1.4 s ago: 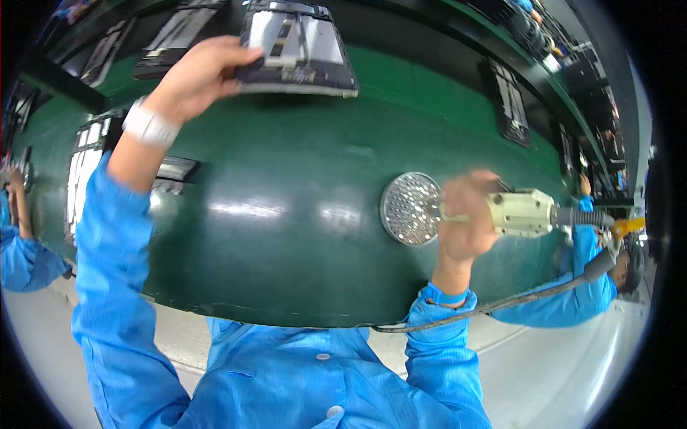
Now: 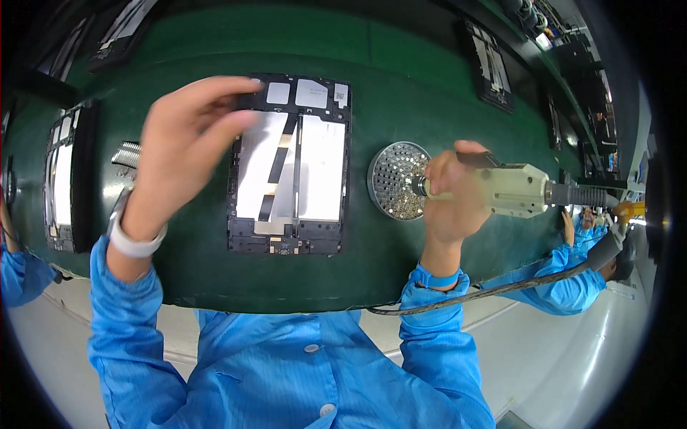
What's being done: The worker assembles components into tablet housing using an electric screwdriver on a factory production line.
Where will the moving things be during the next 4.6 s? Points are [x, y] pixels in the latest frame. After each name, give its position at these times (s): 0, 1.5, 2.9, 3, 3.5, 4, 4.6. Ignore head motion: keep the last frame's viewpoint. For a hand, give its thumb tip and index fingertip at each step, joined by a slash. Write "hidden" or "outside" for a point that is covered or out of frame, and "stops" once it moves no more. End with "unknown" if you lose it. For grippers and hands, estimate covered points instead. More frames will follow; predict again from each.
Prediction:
pale green electric screwdriver: [513, 190] [463, 163] [360, 156] [363, 157] [397, 147] [508, 177] [504, 172]
black and silver tablet housing: [291, 165] [291, 235] [276, 255] [287, 250] [291, 250] [285, 240] [285, 240]
left hand: [255, 118]/[259, 97] [346, 166]/[340, 156] [335, 168]/[343, 143] [332, 167]/[340, 143] [294, 181]/[306, 158] [163, 169]/[170, 147] [174, 162]/[179, 142]
right hand: [461, 170]/[460, 144] [376, 154]/[378, 123] [311, 178]/[331, 149] [312, 177]/[333, 146] [340, 162]/[356, 129] [458, 157]/[459, 133] [455, 150]/[458, 137]

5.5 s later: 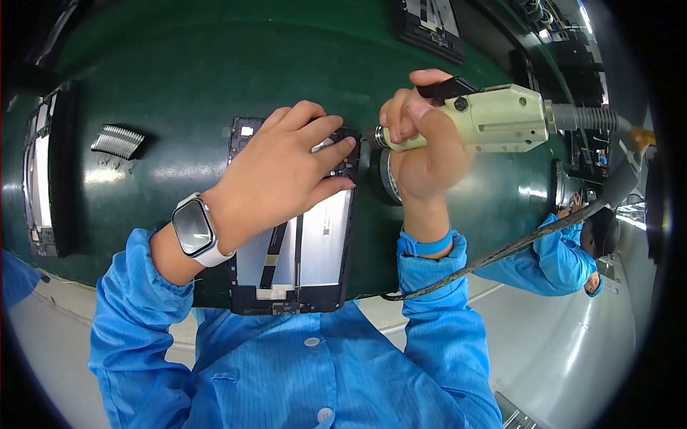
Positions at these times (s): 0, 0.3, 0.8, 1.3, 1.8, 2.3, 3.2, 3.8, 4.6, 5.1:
pale green electric screwdriver: [496, 119] [493, 118] [486, 108] [534, 172] [529, 172] [536, 171] [515, 150] [517, 149] [530, 163] [529, 164]
black and silver tablet housing: [294, 218] [292, 219] [295, 218] [235, 84] outside stops
black and silver tablet housing: [432, 25] [432, 25] [432, 25] [432, 25] [432, 25] outside [307, 138] [307, 138] [295, 142] [301, 142]
left hand: [340, 185]/[346, 145] [340, 184]/[348, 146] [332, 198]/[341, 171] [290, 187]/[297, 159] [298, 18]/[286, 5] [379, 1]/outside [148, 146]/[150, 114] [212, 95]/[211, 74] [364, 55]/[358, 45] [373, 53]/[370, 45]
right hand: [424, 104]/[411, 72] [412, 103]/[408, 80] [398, 101]/[402, 73] [492, 154]/[498, 115] [488, 147]/[496, 120] [486, 140]/[497, 112] [459, 132]/[466, 113] [457, 129]/[465, 110] [475, 137]/[481, 111] [475, 137]/[482, 113]

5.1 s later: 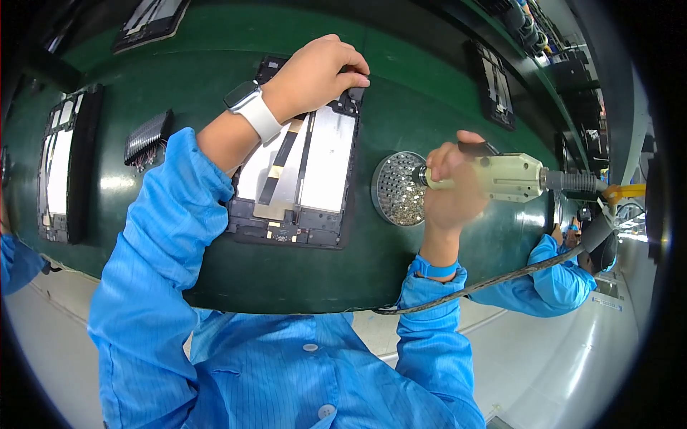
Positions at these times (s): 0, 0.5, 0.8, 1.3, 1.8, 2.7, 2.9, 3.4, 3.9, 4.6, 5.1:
pale green electric screwdriver: [508, 178] [528, 185] [477, 150] [465, 159] [483, 158] [499, 167] [497, 164] [522, 165] [491, 141] [498, 172] [503, 190]
black and silver tablet housing: [297, 161] [295, 214] [293, 234] [292, 237] [295, 235] [302, 235] [302, 235] [299, 235] [299, 232] [293, 232] outside
left hand: [363, 79]/[361, 73] [355, 136]/[352, 129] [350, 161]/[347, 153] [346, 160]/[349, 151] [334, 187]/[347, 169] [335, 220]/[349, 182] [334, 222]/[350, 181] [336, 217]/[350, 179] [341, 220]/[355, 181] [319, 328]/[330, 304] [246, 41]/[284, 24]
right hand: [454, 155]/[461, 132] [472, 157]/[473, 125] [401, 140]/[399, 108] [382, 150]/[387, 126] [418, 148]/[416, 116] [449, 151]/[449, 133] [447, 149]/[448, 131] [458, 138]/[458, 109] [426, 124]/[424, 103] [433, 154]/[439, 129] [452, 171]/[462, 150]

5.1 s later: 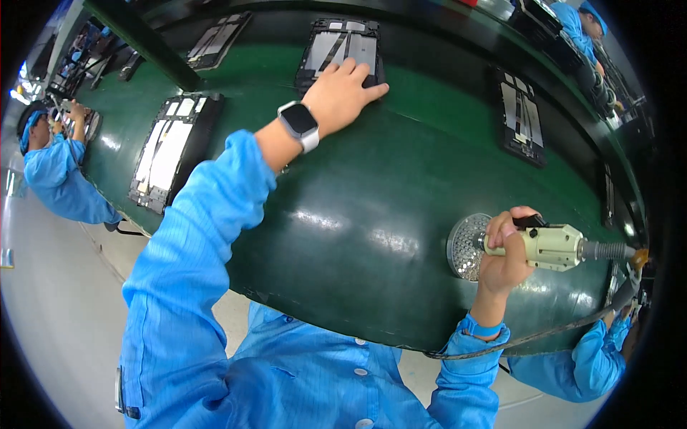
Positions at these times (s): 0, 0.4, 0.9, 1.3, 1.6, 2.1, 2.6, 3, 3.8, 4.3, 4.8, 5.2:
pale green electric screwdriver: [550, 247] [556, 255] [561, 247] [558, 236] [551, 225] [552, 228] [566, 253] [568, 251] [552, 233] [541, 227] [539, 225] [578, 230]
black and silver tablet housing: [521, 116] [521, 116] [512, 105] [439, 180] [417, 227] [417, 227] [417, 227] [408, 232] [385, 269] stops
left hand: [357, 95]/[388, 86] [486, 157]/[491, 118] [508, 114]/[500, 105] [367, 187]/[371, 169] [316, 228]/[327, 211] [288, 149]/[293, 132] [429, 157]/[431, 139] [477, 184]/[474, 169] [452, 223]/[447, 214] [455, 219]/[452, 213] [454, 218]/[451, 211] [451, 225]/[443, 205]
right hand: [509, 228]/[519, 209] [512, 235]/[524, 213] [518, 226]/[529, 209] [511, 217]/[521, 199] [508, 209]/[516, 194] [509, 212]/[516, 199] [526, 228]/[536, 208] [528, 228]/[539, 207] [504, 215]/[508, 186] [485, 213]/[490, 192] [482, 212]/[487, 189] [544, 210]/[547, 188]

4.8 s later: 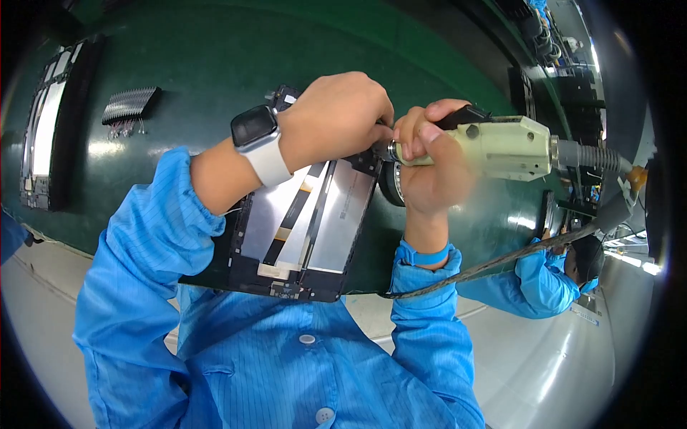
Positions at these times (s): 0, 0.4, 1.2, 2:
pale green electric screwdriver: [502, 148] [539, 158] [522, 151] [530, 144]
left hand: [380, 134]/[376, 126] [377, 142]/[366, 118] [379, 139]/[367, 120] [375, 125]/[357, 119]
right hand: [426, 126]/[431, 99] [498, 130]/[500, 107] [476, 129]/[478, 112] [474, 118]/[474, 86]

